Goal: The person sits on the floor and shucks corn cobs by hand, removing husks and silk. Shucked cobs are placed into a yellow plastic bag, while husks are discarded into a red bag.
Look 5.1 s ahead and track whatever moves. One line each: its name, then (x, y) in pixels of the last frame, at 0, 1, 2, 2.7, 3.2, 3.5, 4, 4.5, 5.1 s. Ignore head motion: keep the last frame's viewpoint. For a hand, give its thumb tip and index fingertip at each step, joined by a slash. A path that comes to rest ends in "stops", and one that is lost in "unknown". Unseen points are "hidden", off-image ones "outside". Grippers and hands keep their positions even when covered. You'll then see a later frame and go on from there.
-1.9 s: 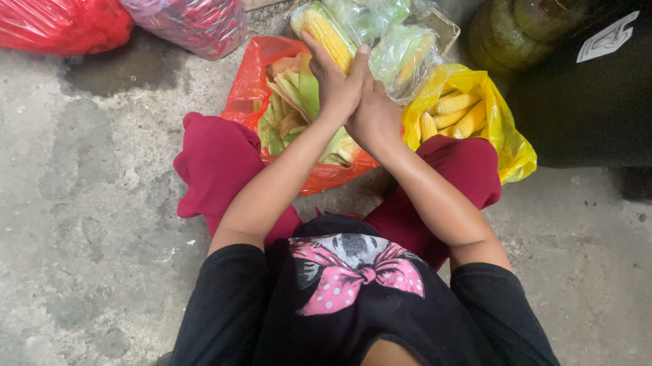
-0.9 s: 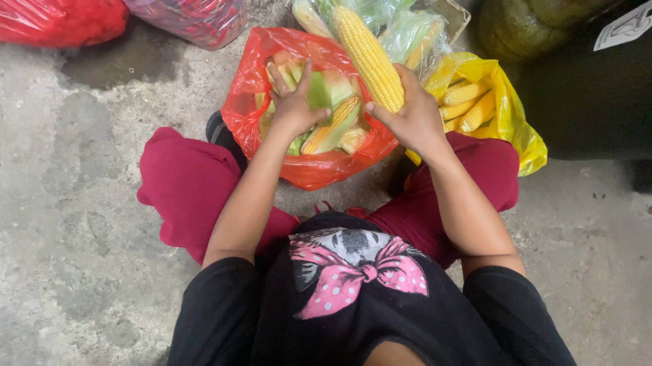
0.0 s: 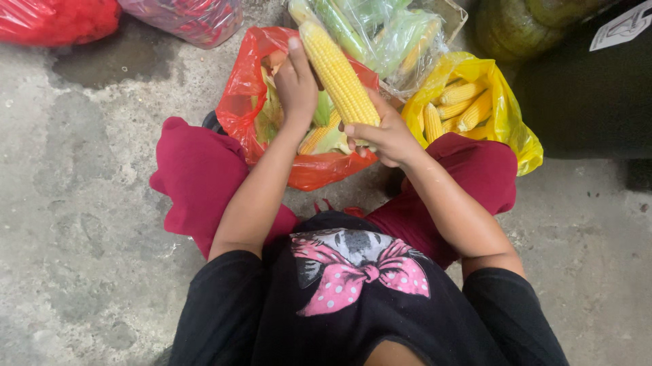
shucked yellow corn cob: (339, 77) (359, 60) (319, 68) (440, 62) (508, 122) (500, 129) (498, 121) (504, 121) (504, 121)
yellow ear of corn: (321, 133) (321, 133) (321, 133) (321, 133) (321, 133) (321, 133) (321, 133) (334, 110) (335, 77)
left hand: (291, 40)/(314, 52) (326, 69)/(320, 53) (273, 35)/(296, 22) (359, 77)/(358, 83) (329, 126)/(322, 115) (322, 144)/(318, 119) (323, 151)/(317, 107) (331, 142)/(320, 92) (343, 117)/(301, 72)
right hand: (348, 131)/(347, 91) (360, 108)/(384, 57) (330, 128)/(339, 73) (404, 88)/(412, 65) (493, 127)/(490, 131) (496, 124)/(484, 132) (498, 118)/(486, 125) (497, 101)/(497, 88) (348, 62)/(343, 64)

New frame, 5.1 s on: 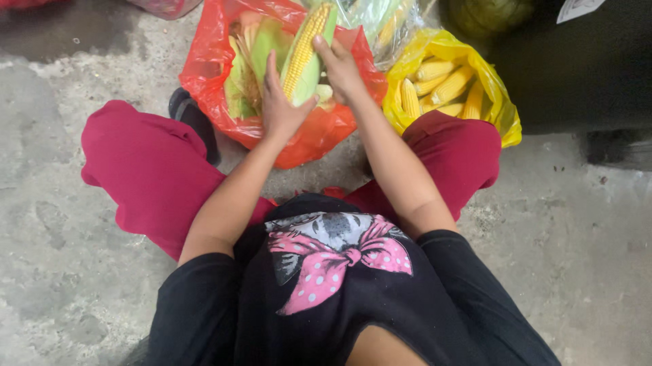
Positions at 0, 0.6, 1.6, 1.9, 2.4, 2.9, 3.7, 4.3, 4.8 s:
yellow ear of corn: (307, 55) (327, 75) (317, 75) (317, 79) (321, 75) (298, 58) outside (344, 66) (257, 11)
bunch of green corn husks: hidden hidden hidden hidden hidden (334, 73) (321, 42) (283, 74) (298, 109)
left hand: (317, 99)/(268, 48) (312, 139)/(305, 135) (302, 35)/(320, 41) (311, 40)/(322, 50) (285, 28)/(306, 24) (280, 12)/(266, 1) outside (362, 42)/outside outside
right hand: (320, 39)/(315, 41) (342, 62)/(340, 45) (345, 18)/(336, 27) (345, 15)/(323, 16) (337, 15)/(330, 17) (339, 39)/(340, 45) (300, 63)/(325, 6) (298, 61)/(299, 41) (282, 86)/(287, 55)

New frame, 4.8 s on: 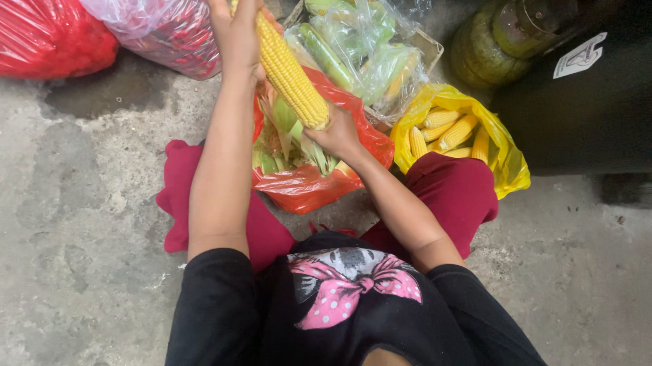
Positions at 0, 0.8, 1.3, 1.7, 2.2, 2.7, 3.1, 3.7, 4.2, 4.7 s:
yellow ear of corn: (285, 69) (293, 72) (306, 77) (297, 72) (338, 95) (265, 89) (242, 77) (277, 65) (282, 85) (256, 71)
bunch of green corn husks: (319, 148) (324, 148) (320, 149) (313, 150) (318, 154) (309, 142) (304, 135) (324, 116) (314, 134) (318, 125)
left hand: outside outside (283, 17)/outside (270, 10)/(272, 11) (362, 78)/(364, 60) (228, 9)/(216, 12) (168, 9)/(157, 8) (189, 21)/(197, 21) (247, 27)/(231, 25) (256, 31)/(224, 11)
right hand: (305, 129)/(310, 103) (308, 134)/(321, 82) (305, 140)/(307, 105) (298, 130)/(307, 102) (308, 135)/(307, 122) (308, 143)/(317, 142) (301, 126)/(317, 136) (375, 69)/(356, 80) (324, 91)/(336, 111) (303, 136)/(317, 137)

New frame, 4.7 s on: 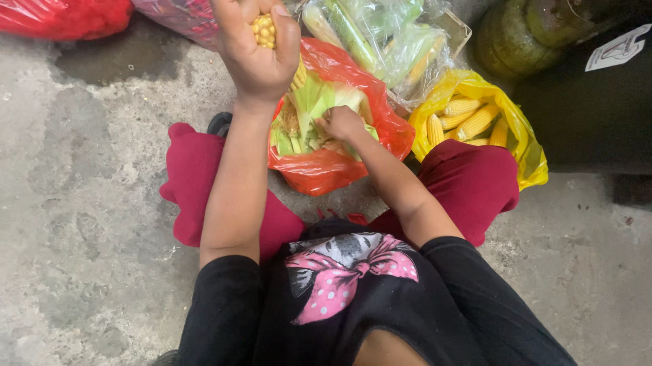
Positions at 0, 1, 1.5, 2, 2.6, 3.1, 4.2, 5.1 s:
yellow ear of corn: (278, 53) (306, 78) (348, 83) (357, 86) (374, 72) (373, 81) (367, 98) (369, 101)
bunch of green corn husks: (332, 114) (336, 131) stops
left hand: (281, 8)/outside (285, 14)/outside (288, 14)/(294, 8) (334, 53)/(334, 43) (339, 63)/(339, 60) (326, 42)/(332, 33) (356, 64)/(349, 43) (340, 63)/(338, 61)
right hand: (315, 123)/(329, 125) (354, 72)/(348, 61) (353, 122)/(356, 93) (355, 126)/(376, 86) (366, 117)/(386, 82) (370, 124)/(390, 84) (359, 145)/(364, 102) (365, 143)/(389, 112)

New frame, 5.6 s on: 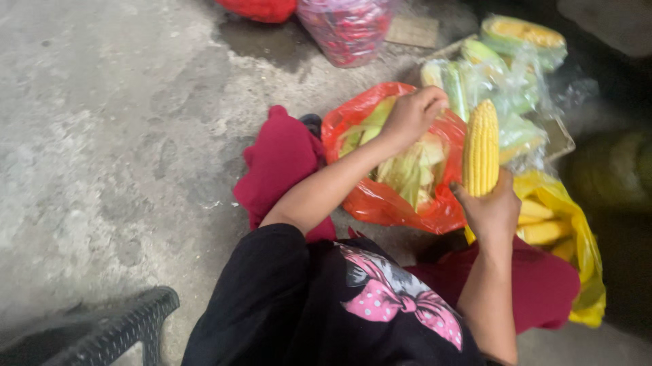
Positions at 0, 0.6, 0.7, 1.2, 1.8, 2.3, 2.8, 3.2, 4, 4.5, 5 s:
yellow ear of corn: (481, 149) (485, 150) (484, 149) (490, 139) (508, 139) (487, 138) (500, 140) (495, 146) stops
left hand: (442, 107)/(440, 102) (423, 121)/(435, 113) (428, 120)/(451, 98) (462, 134)/(460, 132) (423, 151)/(432, 145) (461, 136)/(459, 137) (433, 146)/(445, 124) (466, 143)/(468, 138) (443, 137)/(447, 137) (439, 128)/(443, 126) (445, 124)/(442, 121)
right hand: (453, 186)/(490, 171) (457, 184)/(497, 169) (456, 184)/(496, 168) (458, 173)/(495, 160) (471, 168)/(508, 160) (457, 170)/(488, 159) (466, 170)/(494, 163) (463, 172)/(484, 156) stops

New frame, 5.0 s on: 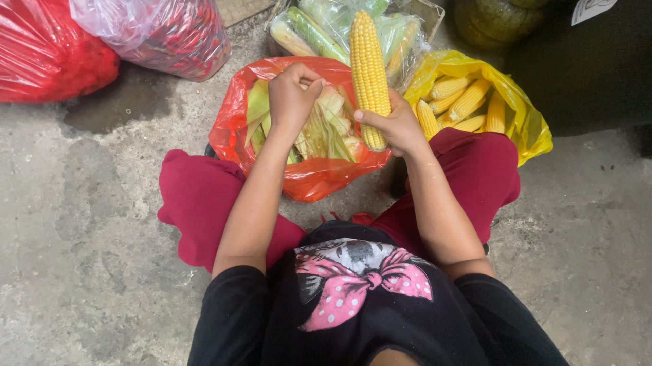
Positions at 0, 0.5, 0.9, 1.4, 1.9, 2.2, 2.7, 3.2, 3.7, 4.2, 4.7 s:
yellow ear of corn: (369, 78) (361, 75) (306, 79) (301, 86) (306, 90) (299, 84) (267, 73) (261, 73) (280, 83) (298, 86) (310, 88)
left hand: (318, 82)/(314, 80) (324, 91)/(314, 70) (325, 79)/(315, 73) (307, 90)/(302, 67) (290, 80)/(307, 70) (266, 71)/(309, 75) (221, 71)/(278, 63) (219, 77)/(265, 57) (232, 65)/(292, 66) (258, 68)/(310, 69) (294, 84)/(305, 64)
right hand: (357, 114)/(364, 92) (349, 113)/(358, 91) (337, 81)/(336, 76) (326, 70)/(325, 69) (318, 82)/(317, 66) (332, 87)/(338, 82) (317, 114)/(318, 99) (327, 106)/(331, 105) (327, 93)/(322, 74) (321, 96)/(330, 86) (334, 79)/(337, 80)

